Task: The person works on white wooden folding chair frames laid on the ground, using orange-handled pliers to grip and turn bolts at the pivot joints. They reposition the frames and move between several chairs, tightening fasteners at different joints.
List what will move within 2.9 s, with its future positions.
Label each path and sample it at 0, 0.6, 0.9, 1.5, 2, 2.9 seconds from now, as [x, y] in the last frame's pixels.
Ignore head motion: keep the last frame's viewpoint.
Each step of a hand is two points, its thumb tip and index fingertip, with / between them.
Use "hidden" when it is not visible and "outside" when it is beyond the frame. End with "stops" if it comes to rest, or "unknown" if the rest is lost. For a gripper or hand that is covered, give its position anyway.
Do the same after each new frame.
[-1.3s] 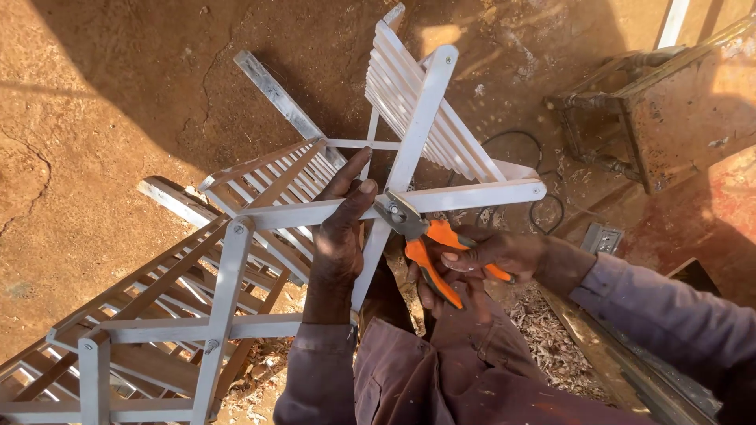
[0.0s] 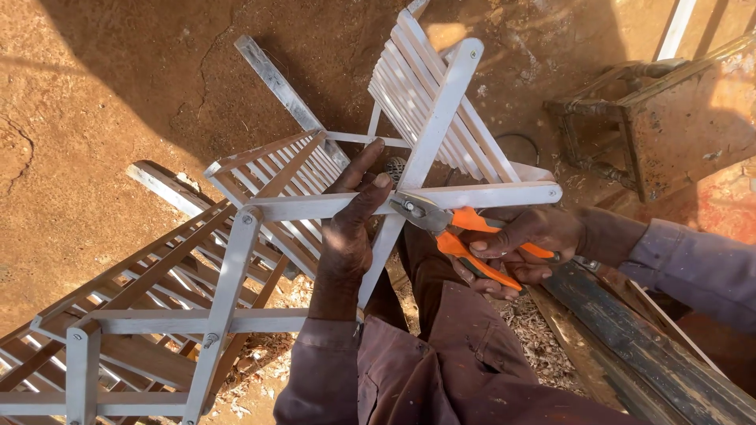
orange-handled pliers: [455, 230] [413, 245] [434, 270] [536, 243] [561, 252] [546, 264]
white slatted wooden folding frame: [283, 248] [282, 241] [284, 247] [278, 237] [253, 269] [230, 302]
left hand: [383, 177]/[375, 141] [384, 176]/[374, 140] [383, 177]/[383, 146] [388, 223]/[364, 183] [378, 221]/[377, 196] [373, 225]/[375, 227]
right hand: [483, 237]/[473, 257] [412, 279]/[388, 261] [445, 304]/[416, 289] [526, 279]/[513, 281] [533, 295]/[519, 308] [529, 310]/[513, 315]

